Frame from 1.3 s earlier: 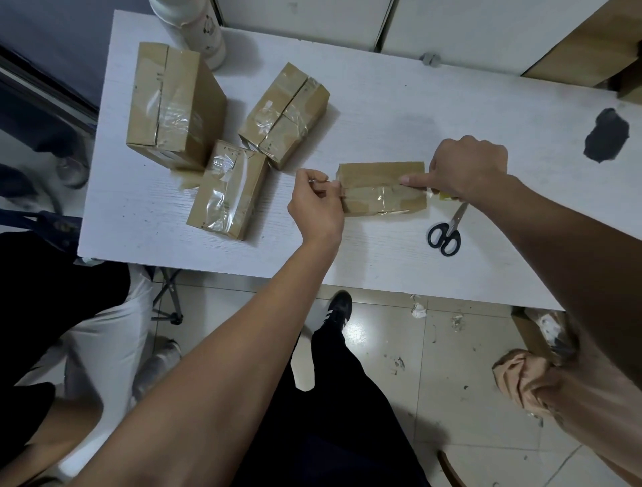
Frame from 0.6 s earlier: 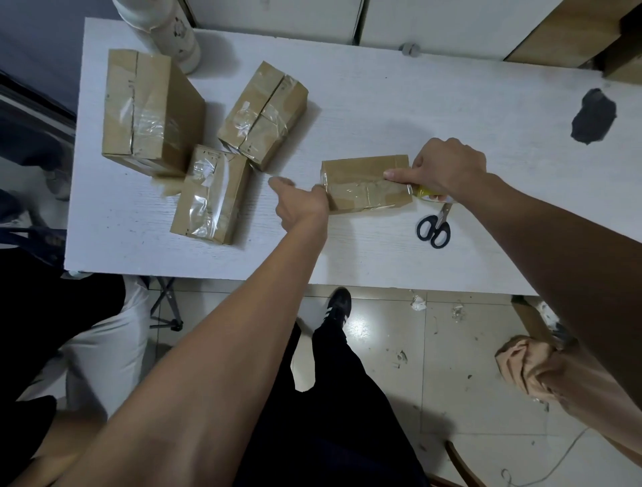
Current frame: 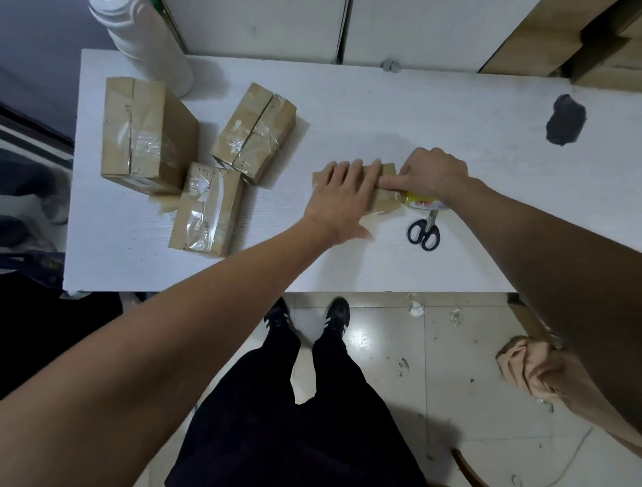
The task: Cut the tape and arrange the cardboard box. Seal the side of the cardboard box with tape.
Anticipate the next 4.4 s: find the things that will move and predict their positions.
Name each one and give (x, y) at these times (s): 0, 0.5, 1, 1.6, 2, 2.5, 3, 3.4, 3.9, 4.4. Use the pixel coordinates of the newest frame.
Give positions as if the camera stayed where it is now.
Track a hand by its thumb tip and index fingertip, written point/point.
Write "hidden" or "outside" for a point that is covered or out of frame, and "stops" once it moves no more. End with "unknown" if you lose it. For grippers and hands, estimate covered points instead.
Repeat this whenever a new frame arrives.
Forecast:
small flat cardboard box: (358, 191) (343, 204) (318, 244) (326, 256) (325, 225) (309, 226) (305, 228) (296, 225) stops
yellow tape roll: (423, 197) hidden hidden hidden (462, 263) (427, 248) (407, 239) (378, 240) stops
black-handled scissors: (425, 230) (425, 230) (425, 230) (425, 230) (425, 230) (425, 230) (425, 230) (429, 219) (428, 248) (348, 284)
left hand: (371, 239)/(368, 165) (349, 242)/(371, 185) (327, 287)/(350, 213) (319, 303)/(344, 242) (320, 258)/(346, 218) (311, 251)/(329, 220) (307, 250)/(324, 217) (297, 247)/(317, 219) (293, 250)/(312, 222) (292, 250)/(314, 220)
right hand: (374, 180)/(408, 194) (415, 189)/(412, 175) (434, 208)/(492, 218) (398, 233)/(439, 234) (376, 210)/(405, 204) (356, 207)/(367, 207) (364, 205)/(379, 195) (419, 233)/(438, 217) (426, 258)/(423, 250) (334, 308)/(339, 290)

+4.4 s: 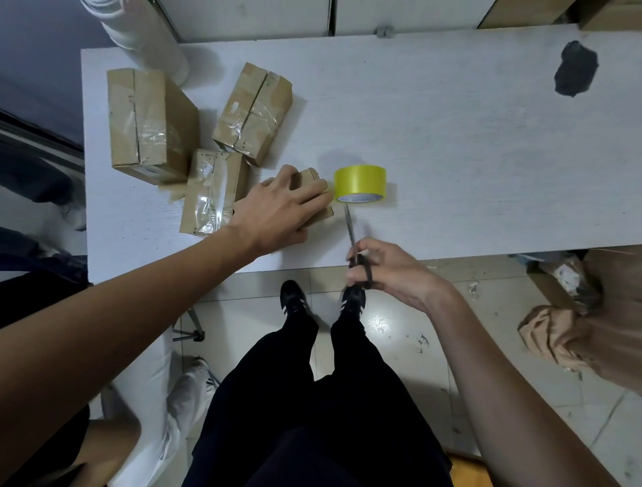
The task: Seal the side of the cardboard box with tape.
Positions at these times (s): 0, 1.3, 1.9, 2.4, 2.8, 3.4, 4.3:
small flat cardboard box: (297, 203) (293, 206) (294, 208) (299, 206) (291, 207) (301, 218) (302, 214)
black-handled scissors: (356, 253) (350, 207) (363, 207) (367, 204) (372, 212) (383, 217) (476, 196)
left hand: (299, 225)/(318, 194) (310, 233)/(329, 193) (321, 239)/(351, 187) (325, 232)/(345, 188) (305, 235)/(318, 197) (319, 232)/(307, 197) (321, 225)/(323, 194)
right hand: (344, 278)/(348, 260) (342, 232)/(337, 194) (356, 223)/(344, 200) (358, 224)/(367, 220) (367, 223)/(366, 224) (384, 236)/(377, 167) (444, 208)/(461, 218)

